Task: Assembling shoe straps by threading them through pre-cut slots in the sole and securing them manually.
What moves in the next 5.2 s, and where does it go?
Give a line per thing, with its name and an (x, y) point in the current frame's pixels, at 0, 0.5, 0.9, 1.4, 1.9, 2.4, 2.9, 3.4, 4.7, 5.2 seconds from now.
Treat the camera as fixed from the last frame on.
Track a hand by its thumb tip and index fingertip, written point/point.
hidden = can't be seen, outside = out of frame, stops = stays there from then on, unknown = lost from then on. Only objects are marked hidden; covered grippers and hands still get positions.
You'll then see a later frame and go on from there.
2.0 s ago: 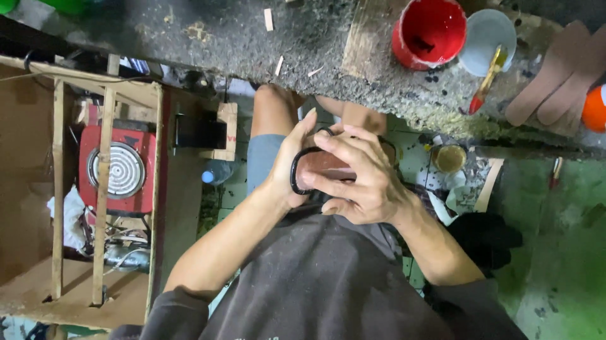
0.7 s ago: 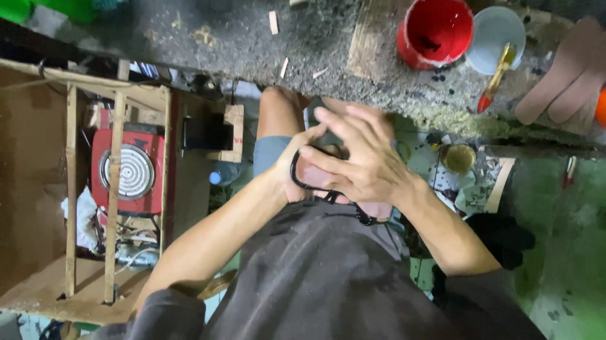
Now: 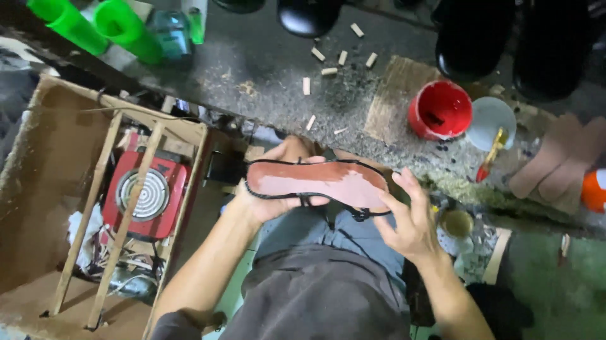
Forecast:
black strappy sandal with brown sole: (317, 183) (313, 160) (303, 198) (324, 225) (325, 234) (325, 233) (324, 230) (326, 227) (326, 216) (316, 203)
left hand: (291, 144)/(329, 167) (298, 169)/(305, 162) (287, 168)/(313, 147) (308, 205)/(299, 222) (312, 211)/(297, 229) (315, 210)/(299, 226) (318, 208)/(304, 224) (321, 203)/(311, 222) (329, 192)/(321, 213) (301, 177)/(300, 195)
right hand: (376, 206)/(380, 191) (337, 219)/(351, 206) (441, 99)/(486, 81) (375, 225)/(355, 194) (362, 204)/(361, 173) (356, 207)/(356, 180) (349, 220)/(343, 194) (350, 206)/(348, 178) (387, 168)/(391, 142) (446, 134)/(439, 123)

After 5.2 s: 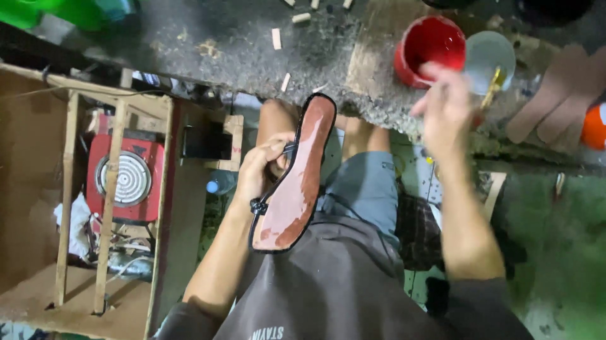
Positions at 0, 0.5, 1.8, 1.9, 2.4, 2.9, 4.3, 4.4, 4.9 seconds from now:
black strappy sandal with brown sole: (299, 175) (317, 190) (318, 195) (318, 195) (318, 192) (313, 205) (283, 181) (276, 228) (239, 231)
colorful patterned notebook: hidden hidden hidden hidden hidden outside outside outside (227, 28)
left hand: (279, 148)/(281, 168) (306, 161)/(305, 183) (312, 168)/(306, 189) (315, 168)/(311, 190) (319, 168)/(310, 188) (303, 171)/(304, 186) (236, 205)/(244, 208) (241, 203)/(250, 208) (233, 203)/(231, 217)
right hand: (437, 83)/(428, 70) (339, 183)/(331, 152) (342, 208)/(321, 183) (342, 202)/(326, 176) (349, 195)/(331, 172) (339, 174)/(333, 151) outside outside (244, 39)/(278, 13)

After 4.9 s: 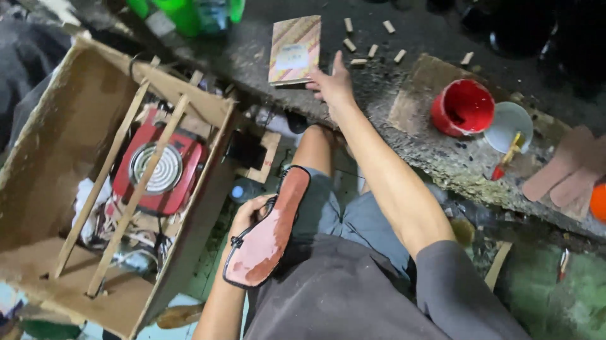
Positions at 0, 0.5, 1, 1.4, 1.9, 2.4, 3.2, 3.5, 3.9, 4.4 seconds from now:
black strappy sandal with brown sole: (269, 227) (317, 194) (379, 183) (368, 155) (377, 162) (381, 162) (383, 160) (384, 157) (388, 150) (369, 152)
left hand: (269, 199)/(266, 211) (311, 163)/(310, 163) (347, 154)/(363, 169) (328, 145)/(325, 168) (333, 170)/(358, 169) (346, 173)/(342, 192) (350, 174)/(339, 192) (352, 173)/(342, 192) (357, 173)/(345, 192) (331, 155)/(346, 167)
right hand: (310, 65)/(340, 52) (387, 151)/(374, 142) (446, 147)/(444, 149) (488, 103)/(480, 88) (439, 188)/(411, 162) (384, 191)/(376, 166) (392, 192)/(383, 167) (384, 192)/(378, 169) (377, 195)/(372, 172) (472, 104)/(479, 85)

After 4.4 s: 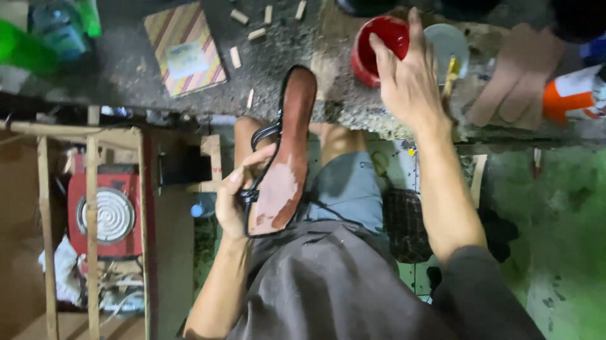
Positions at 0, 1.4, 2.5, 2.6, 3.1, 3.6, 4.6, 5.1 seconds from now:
black strappy sandal with brown sole: (285, 153) (292, 135) (298, 150) (300, 147) (292, 141) (287, 146) stops
left hand: (242, 173)/(267, 177) (257, 166)/(288, 176) (261, 175)/(293, 171) (262, 174)/(293, 172) (262, 167)/(288, 168) (239, 168)/(256, 166) (275, 175)/(262, 183) (276, 171)/(271, 183)
right hand: (382, 58)/(385, 30) (294, 220)/(280, 196) (328, 165)/(305, 139) (322, 172)/(304, 143) (309, 210)/(285, 194) (384, 55)/(392, 30) (315, 159)/(296, 138) (301, 217)/(281, 184)

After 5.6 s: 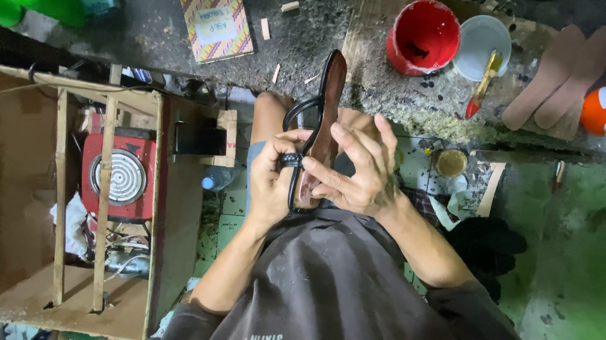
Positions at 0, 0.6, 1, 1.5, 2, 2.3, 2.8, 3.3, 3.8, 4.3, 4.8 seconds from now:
black strappy sandal with brown sole: (318, 130) (323, 127) (319, 129) (304, 144) (309, 163) (315, 177) (311, 167) (301, 171) (310, 189) (311, 192) (320, 192)
left hand: (294, 151)/(293, 162) (297, 151)/(296, 161) (291, 157)/(299, 160) (279, 159)/(287, 162) (287, 166)/(297, 165) (295, 167)/(305, 165) (294, 162)/(294, 144) (282, 151)/(286, 133) (300, 160)/(313, 150) (303, 158)/(316, 155) (315, 151)/(322, 150)
right hand: (312, 194)/(303, 164) (325, 216)/(303, 181) (321, 213)/(299, 181) (309, 225)/(288, 194) (307, 230)/(289, 204) (304, 227)/(288, 200) (393, 93)/(384, 67) (411, 90)/(402, 77) (315, 204)/(294, 169) (317, 199)/(297, 162) (320, 196)/(299, 162)

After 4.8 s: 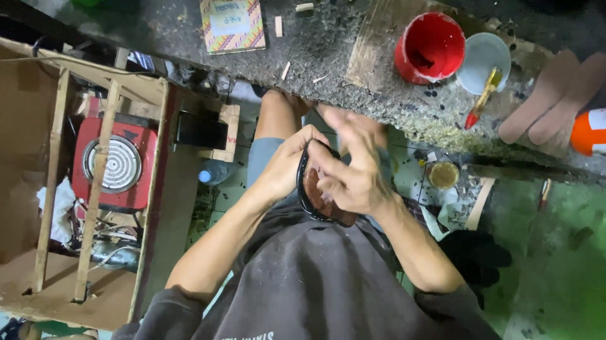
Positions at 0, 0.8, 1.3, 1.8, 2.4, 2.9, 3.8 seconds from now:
black strappy sandal with brown sole: (322, 189) (331, 188) (325, 187) (319, 161) (312, 134) (312, 112) (314, 133)
left hand: (320, 149)/(326, 149) (328, 134)/(331, 141) (327, 132)/(329, 138) (316, 133)/(325, 135) (285, 128)/(283, 117) (292, 135)/(273, 135) (290, 161)/(270, 158)
right hand: (325, 189)/(306, 155) (330, 186)/(305, 150) (323, 193)/(303, 167) (346, 152)/(324, 128) (415, 64)/(418, 49) (437, 91)/(401, 104) (315, 190)/(305, 159)

